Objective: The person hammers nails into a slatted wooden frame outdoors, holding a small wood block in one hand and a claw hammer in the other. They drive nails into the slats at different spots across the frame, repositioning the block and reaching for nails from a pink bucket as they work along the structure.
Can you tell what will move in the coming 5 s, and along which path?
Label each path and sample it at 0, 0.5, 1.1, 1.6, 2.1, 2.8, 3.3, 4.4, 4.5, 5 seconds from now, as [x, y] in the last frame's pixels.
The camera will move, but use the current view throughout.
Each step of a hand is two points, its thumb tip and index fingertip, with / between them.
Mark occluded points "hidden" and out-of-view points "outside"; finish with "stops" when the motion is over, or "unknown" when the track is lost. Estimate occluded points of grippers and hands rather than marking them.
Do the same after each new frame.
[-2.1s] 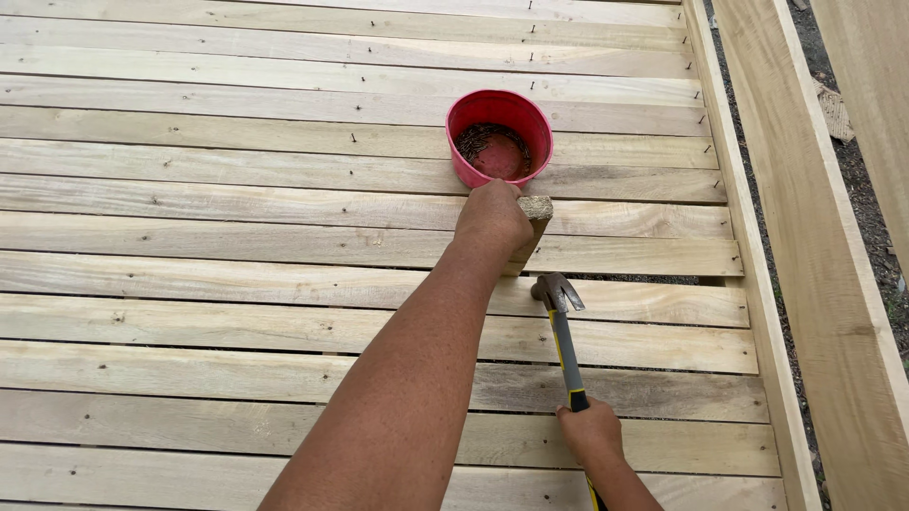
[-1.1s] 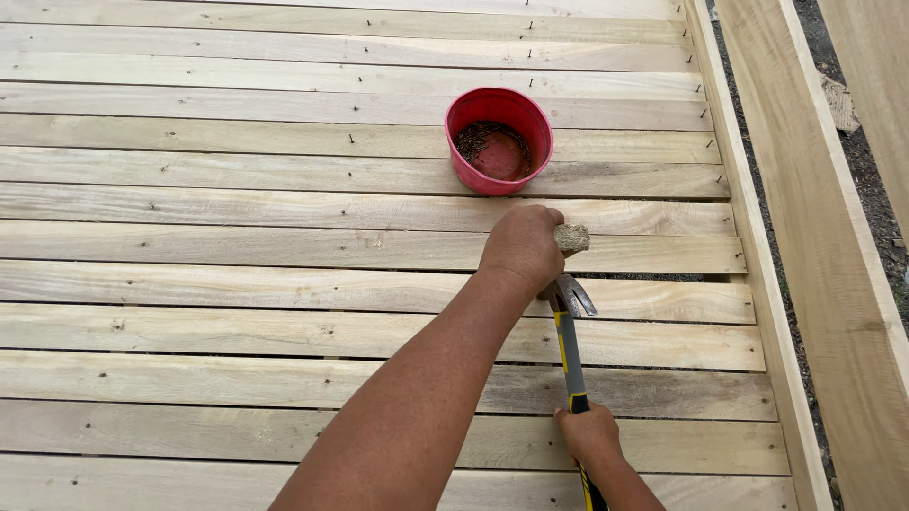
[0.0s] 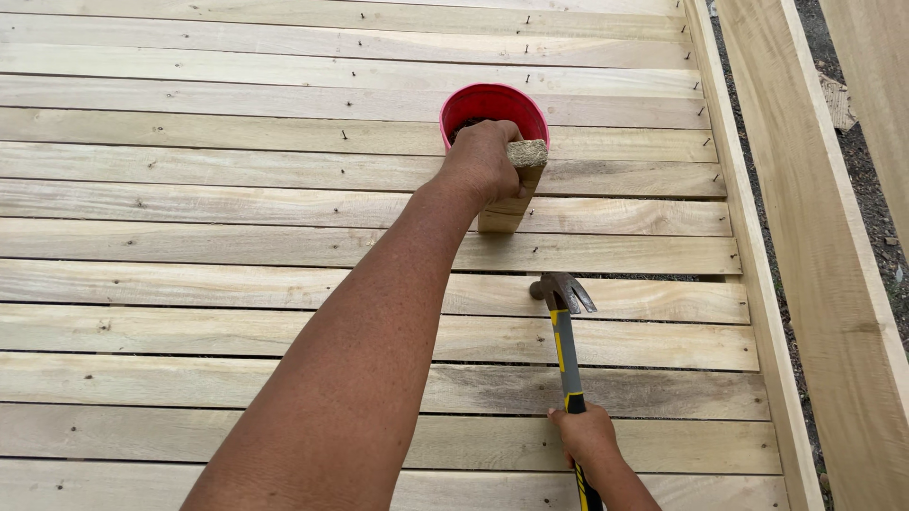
claw hammer with yellow, grey and black handle: [570, 369] [613, 261] [620, 250] [617, 233] [610, 241] [624, 253] [610, 305] [593, 285] [608, 289] [585, 342]
left hand: [524, 196]/[521, 147] [517, 183]/[483, 119] [518, 199]/[469, 113] [522, 197]/[472, 115] [522, 201]/[472, 123] [522, 202]/[473, 128] [520, 209]/[491, 157] [524, 202]/[476, 129] [522, 203]/[482, 141] [520, 205]/[499, 167]
right hand: [551, 411]/[562, 425] [565, 309]/[578, 331] [554, 307]/[570, 332] [556, 301]/[574, 325] [558, 304]/[576, 331] [569, 320]/[592, 343] [581, 337]/[591, 357] [562, 332]/[580, 356] [572, 330]/[582, 351] [561, 370]/[577, 392]

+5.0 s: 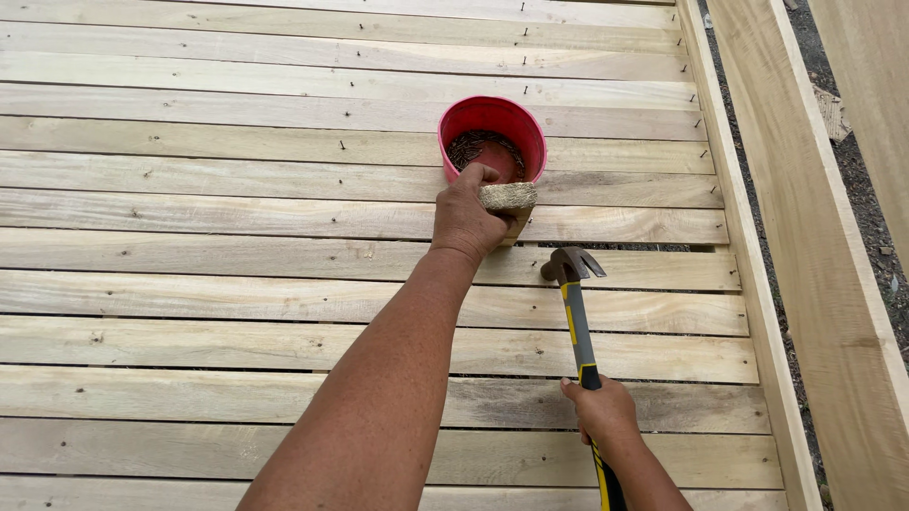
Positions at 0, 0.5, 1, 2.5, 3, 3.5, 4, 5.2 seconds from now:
claw hammer with yellow, grey and black handle: [584, 352] [573, 344] [574, 349] [565, 351] [559, 352] [560, 352] [561, 353] [554, 360]
small wood block: [510, 207] [511, 208] [509, 206] [509, 205] [556, 207] [463, 211] [498, 216] [512, 157]
left hand: [518, 215]/[498, 177] [517, 214]/[496, 177] [518, 215]/[498, 180] [513, 215]/[501, 178] [549, 214]/[550, 190] [455, 221]/[445, 181] [498, 228]/[501, 190] [521, 151]/[512, 114]
right hand: [560, 380]/[576, 402] [551, 366]/[566, 387] [552, 372]/[567, 390] [548, 382]/[559, 397] [539, 378]/[551, 390] [538, 381]/[550, 391] [541, 383]/[555, 394] [535, 392]/[544, 403]

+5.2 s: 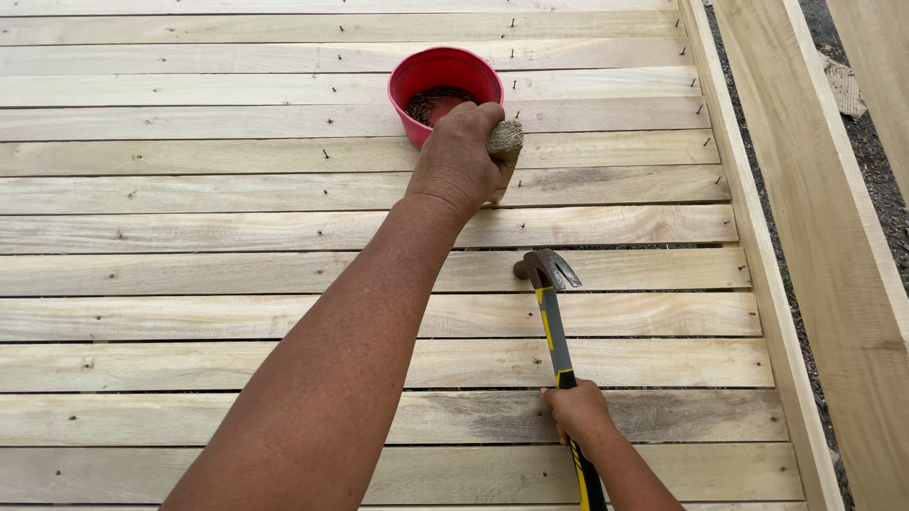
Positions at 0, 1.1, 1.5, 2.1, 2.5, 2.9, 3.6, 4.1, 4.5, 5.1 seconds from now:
claw hammer with yellow, grey and black handle: [561, 361] [617, 246] [595, 265] [613, 280] [592, 321] [572, 300] [590, 295] [581, 293] [575, 312] [570, 299]
small wood block: [503, 156] [506, 166] [506, 169] stops
left hand: [512, 149]/[501, 111] [521, 167]/[466, 104] [521, 174]/[465, 110] [524, 177]/[476, 120] [519, 177]/[477, 125] [519, 177]/[477, 125] [519, 178]/[479, 128] [526, 176]/[483, 128] [524, 176]/[485, 129] [525, 181]/[483, 136]
right hand: [543, 394]/[551, 406] [572, 297]/[585, 316] [564, 312]/[589, 335] [573, 317]/[587, 338] [568, 340]/[582, 358] [550, 324]/[563, 338] [565, 318]/[578, 336] [556, 317]/[570, 335] [554, 325]/[566, 339] [546, 322]/[563, 335]

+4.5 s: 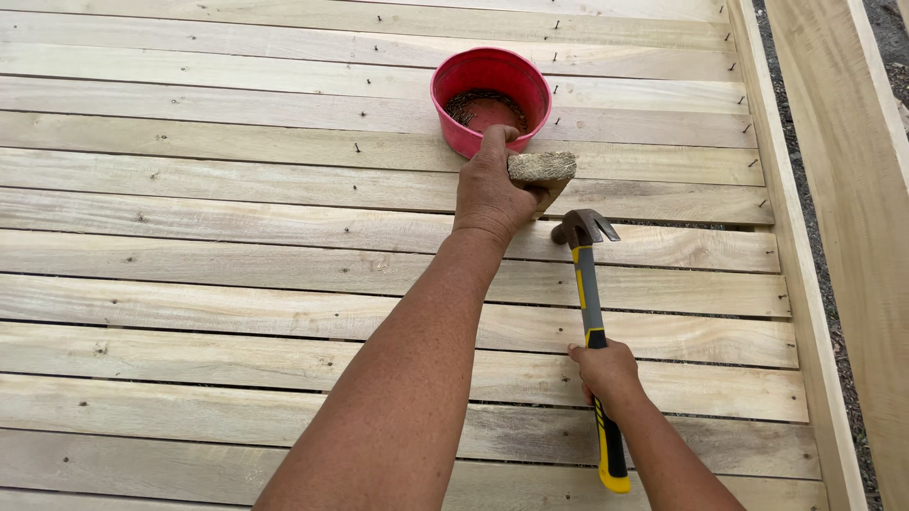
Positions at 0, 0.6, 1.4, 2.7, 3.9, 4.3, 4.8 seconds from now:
claw hammer with yellow, grey and black handle: [594, 325] [590, 312] [585, 335] [574, 340] [653, 227] [623, 233] [621, 222]
small wood block: [543, 180] [541, 180] [562, 188] [525, 143] [534, 123] [538, 133] [536, 134]
left hand: [556, 184]/[519, 133] [557, 189]/[518, 140] [563, 200]/[553, 167] [520, 161]/[531, 117] [539, 120]/[514, 65] [545, 136]/[523, 76] [541, 138]/[514, 74]
right hand: [571, 336]/[583, 352] [563, 333]/[580, 348] [561, 358]/[571, 371] [552, 363]/[559, 381] [604, 268]/[619, 294] [585, 275]/[607, 304] [582, 269]/[601, 291]

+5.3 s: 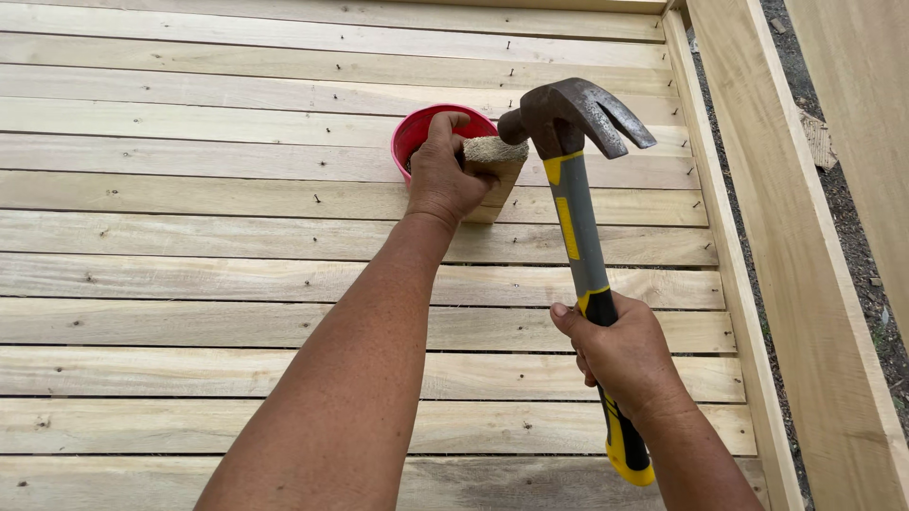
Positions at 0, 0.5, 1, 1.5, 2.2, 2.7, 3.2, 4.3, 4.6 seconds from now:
claw hammer with yellow, grey and black handle: [587, 263] [587, 266] [572, 269] [565, 263] [563, 256] [553, 275] [571, 274] [569, 267] [583, 301]
small wood block: [493, 176] [489, 178] [488, 184] [480, 183] [476, 179] [469, 186] [474, 183] [479, 183] [486, 188]
left hand: [500, 176]/[468, 119] [494, 183]/[465, 125] [497, 187]/[466, 127] [490, 185]/[453, 128] [485, 189]/[468, 159] [483, 188]/[469, 160] [484, 191]/[466, 158] [488, 192]/[473, 163] [492, 204]/[475, 171]
right hand: [555, 309]/[581, 333] [556, 314]/[579, 335] [541, 321]/[564, 338] [536, 314]/[566, 331] [531, 304]/[558, 328] [531, 316]/[553, 332] [546, 326]/[568, 342] [545, 310]/[565, 330] [559, 328]/[574, 345]

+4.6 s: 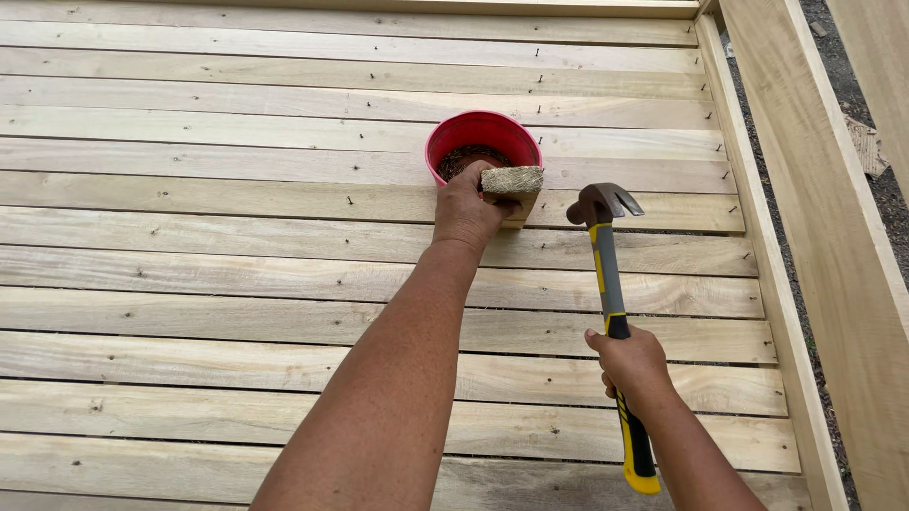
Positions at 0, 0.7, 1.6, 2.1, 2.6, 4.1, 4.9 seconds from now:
claw hammer with yellow, grey and black handle: [612, 308] [628, 255] [624, 246] [619, 261] [597, 310] [662, 468] [686, 488]
small wood block: [514, 193] [512, 180] [510, 182] [514, 180] [517, 182] [626, 271] [674, 361]
left hand: [520, 209]/[504, 176] [521, 191]/[502, 158] [522, 193]/[501, 153] [525, 192]/[505, 157] [528, 195]/[506, 159] [635, 290]/[621, 247] [664, 385]/[656, 335]
right hand: [587, 335]/[603, 353] [593, 288]/[607, 307] [580, 282]/[590, 303] [584, 302]/[597, 322] [571, 340]/[586, 358] [631, 497]/outside outside

